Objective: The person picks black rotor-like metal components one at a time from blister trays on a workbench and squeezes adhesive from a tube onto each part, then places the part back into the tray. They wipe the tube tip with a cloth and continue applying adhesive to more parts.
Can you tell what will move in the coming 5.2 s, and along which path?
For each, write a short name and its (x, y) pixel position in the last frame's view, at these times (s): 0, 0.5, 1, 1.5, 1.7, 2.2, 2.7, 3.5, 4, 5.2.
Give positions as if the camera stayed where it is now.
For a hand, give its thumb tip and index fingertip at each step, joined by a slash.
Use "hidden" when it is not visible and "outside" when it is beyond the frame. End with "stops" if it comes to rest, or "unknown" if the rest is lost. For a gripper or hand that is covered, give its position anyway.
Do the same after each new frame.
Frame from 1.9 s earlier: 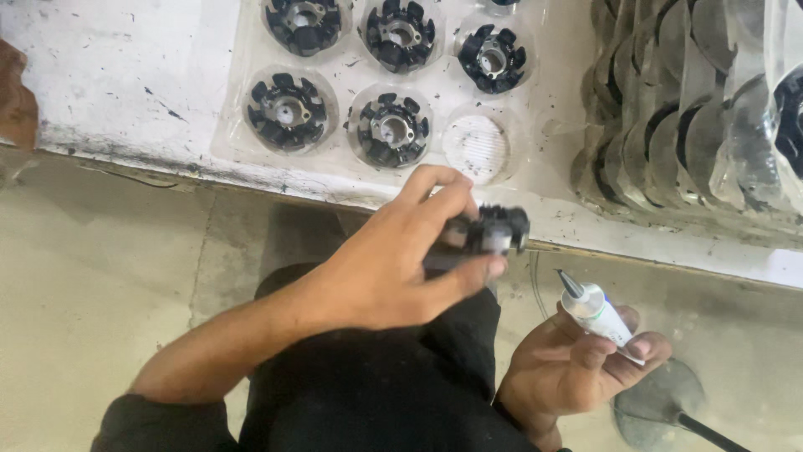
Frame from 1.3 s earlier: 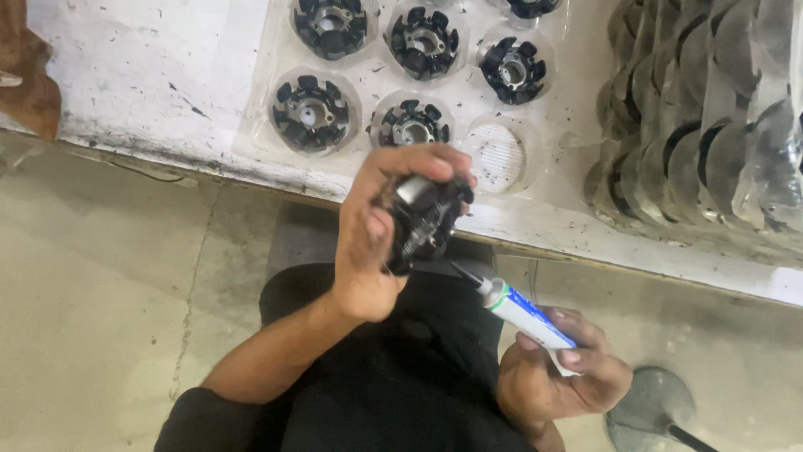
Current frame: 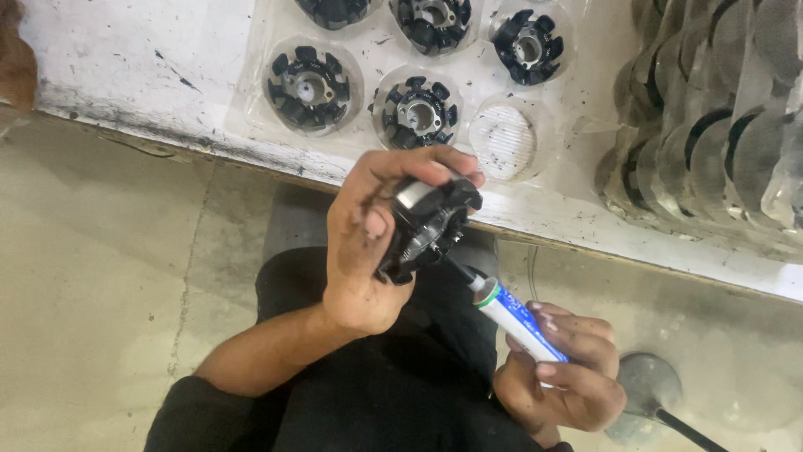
blue and white adhesive tube: (514, 321) (519, 318) (517, 319) (569, 332) (578, 329) (618, 327) (566, 310) (515, 319) (518, 323) (527, 319)
black rotor-like metal part: (427, 229) (426, 226) (427, 226) (516, 140) (507, 139) stops
black rotor-like metal part: (528, 46) (528, 46) (528, 46) (528, 46) (534, 34) (572, 110) (458, 117) (473, 229) (468, 216) (446, 214)
left hand: (372, 213)/(429, 191) (364, 192)/(425, 163) (367, 185)/(430, 169) (519, 98)/(528, 93) (515, 106)/(516, 88) (547, 136)/(537, 104) (385, 134)/(428, 43) (429, 241)/(484, 200) (421, 216)/(472, 184) (384, 165)/(454, 159)
right hand: (521, 321)/(558, 360) (516, 320)/(556, 359) (518, 315)/(558, 356) (570, 345)/(615, 378) (581, 343)/(621, 375) (617, 340)/(640, 366) (568, 329)/(598, 343) (509, 330)/(556, 364) (510, 333)/(552, 365) (529, 318)/(571, 356)

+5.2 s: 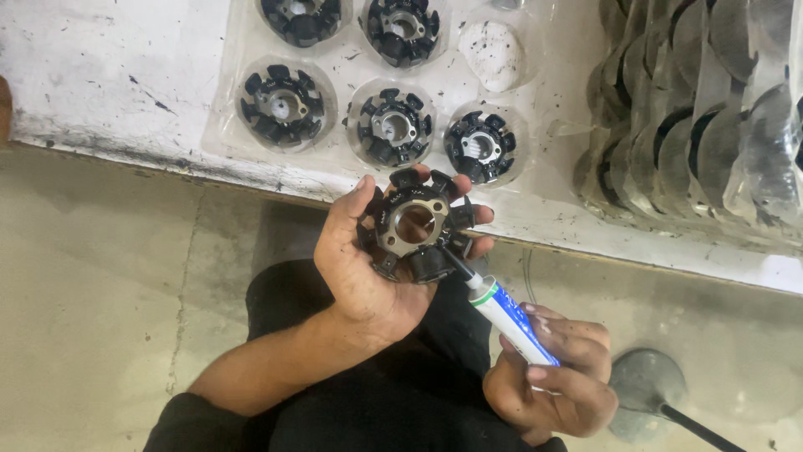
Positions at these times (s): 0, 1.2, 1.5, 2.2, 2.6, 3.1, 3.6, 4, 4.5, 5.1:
blue and white adhesive tube: (509, 323) (516, 217) (540, 220) (472, 291) (472, 316) (471, 321) (479, 317) (478, 308) (474, 304) (545, 275)
black rotor-like metal part: (415, 225) (496, 45) stops
black rotor-like metal part: hidden hidden hidden (322, 174) (334, 220) (338, 234) (325, 229) (354, 225) (360, 218) (341, 2)
right hand: (512, 321)/(553, 358) (511, 229)/(538, 246) (538, 237)/(566, 248) (479, 296)/(518, 320) (471, 331)/(513, 350) (471, 328)/(503, 359) (477, 324)/(516, 355) (476, 310)/(512, 339) (471, 305)/(506, 337) (547, 291)/(576, 303)

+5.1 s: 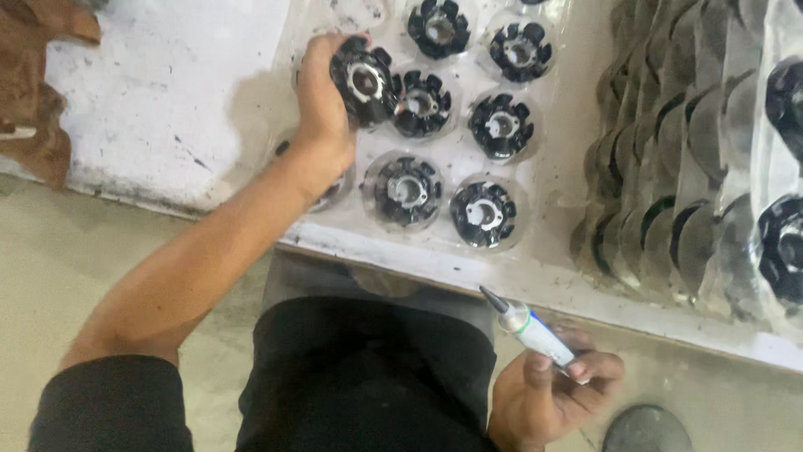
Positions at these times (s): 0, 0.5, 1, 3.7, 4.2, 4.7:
blue and white adhesive tube: (540, 336) (500, 237) (615, 143) hidden hidden hidden
black rotor-like metal part: (483, 212) (483, 212) (483, 212) (764, 335) (736, 331) (766, 323)
black rotor-like metal part: (501, 126) (501, 126) (501, 126) outside (783, 221) (797, 209)
black rotor-like metal part: (365, 82) outside outside outside outside outside
clear blister tray of parts: (423, 88) (423, 88) (423, 88) outside (761, 68) (776, 64)
black rotor-like metal part: (438, 28) (438, 28) (438, 28) outside outside outside
left hand: (328, 35)/(363, 41) outside (328, 78)/(327, 65) (592, 213)/(561, 125) (623, 346)/(600, 335) (530, 325)/(513, 339)
right hand: (540, 353)/(569, 366) (518, 254)/(526, 244) (598, 180)/(592, 130) unknown

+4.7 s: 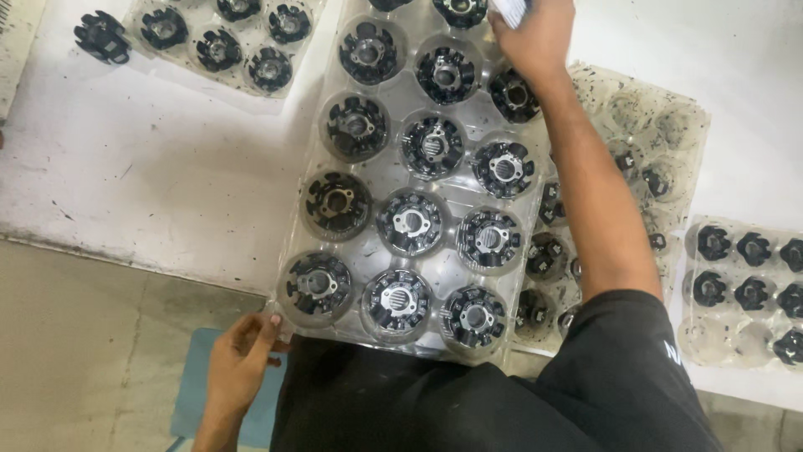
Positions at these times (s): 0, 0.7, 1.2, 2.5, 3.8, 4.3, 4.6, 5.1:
blue and white adhesive tube: hidden (612, 321) (584, 367) (559, 291) (428, 387) (454, 372) (434, 347) (437, 367)
black rotor-like metal part: (368, 53) (375, 27) (383, 3) (199, 56) hidden (96, 104) (96, 221) outside
left hand: (278, 320)/(282, 328) (338, 251)/(326, 231) (420, 283)/(423, 268) (239, 74)/(185, 49) (225, 346)/(300, 288) (149, 60)/(158, 62) (120, 171)/(163, 157) (232, 319)/(231, 255)

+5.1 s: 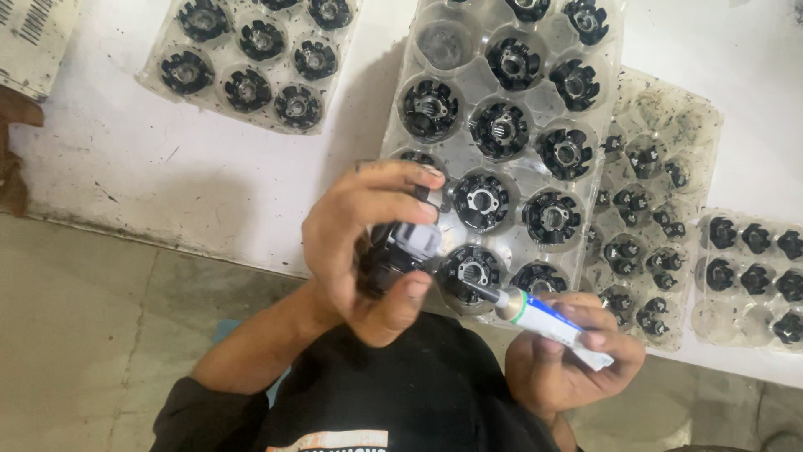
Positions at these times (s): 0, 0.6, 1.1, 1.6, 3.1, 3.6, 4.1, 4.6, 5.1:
blue and white adhesive tube: (547, 323) (440, 290) (515, 334) (505, 335) (512, 323) (512, 324) (558, 321) (567, 324) (576, 314)
black rotor-like metal part: (399, 245) (396, 189) (398, 230) (419, 234) (423, 227) (430, 223) (424, 57) (480, 48) (451, 45)
left hand: (419, 261)/(413, 203) (357, 226)/(382, 169) (347, 246)/(396, 196) (390, 251)/(435, 204) (370, 194)/(424, 185) (377, 187)/(436, 181) (392, 20)/(411, 29) (474, 58)/(477, 54) (495, 163)/(488, 137)
right hand: (547, 335)/(591, 336) (464, 302)/(476, 274) (520, 349)/(566, 357) (486, 354)/(532, 361) (482, 358)/(544, 353) (488, 352)/(542, 353) (554, 321)/(597, 345) (565, 332)/(604, 345) (575, 330)/(613, 336)

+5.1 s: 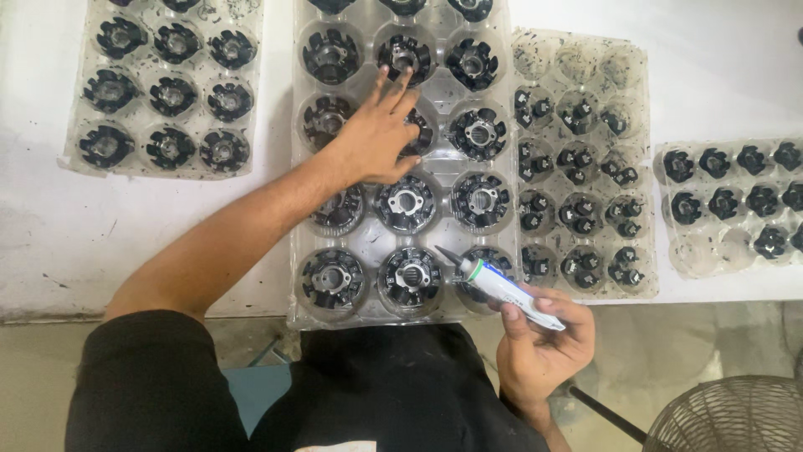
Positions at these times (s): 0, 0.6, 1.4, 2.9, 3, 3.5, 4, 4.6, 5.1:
blue and white adhesive tube: (507, 291) (512, 332) (473, 343) (478, 336) (479, 336) (474, 335) (532, 338) (594, 331) (560, 309)
black rotor-like metal part: (412, 131) (344, 228) (343, 275) (365, 257) (366, 255) (373, 251) (399, 112) (406, 134) (406, 134)
black rotor-like metal part: (404, 58) (404, 58) (404, 58) (404, 58) (404, 58) (404, 58) (404, 58) (403, 61) (392, 213)
left hand: (416, 158)/(404, 135) (323, 267)/(342, 176) (316, 285)/(389, 239) (318, 233)/(369, 207) (320, 229)/(371, 207) (328, 219)/(378, 203) (373, 81)/(387, 76) (418, 78)/(401, 61) (359, 235)/(374, 163)
right hand: (509, 307)/(545, 305) (513, 335)/(555, 345) (455, 376)/(494, 367) (458, 384)/(511, 368) (457, 377)/(509, 365) (464, 350)/(507, 357) (527, 338)/(578, 359) (594, 340)/(643, 357) (552, 329)/(593, 325)

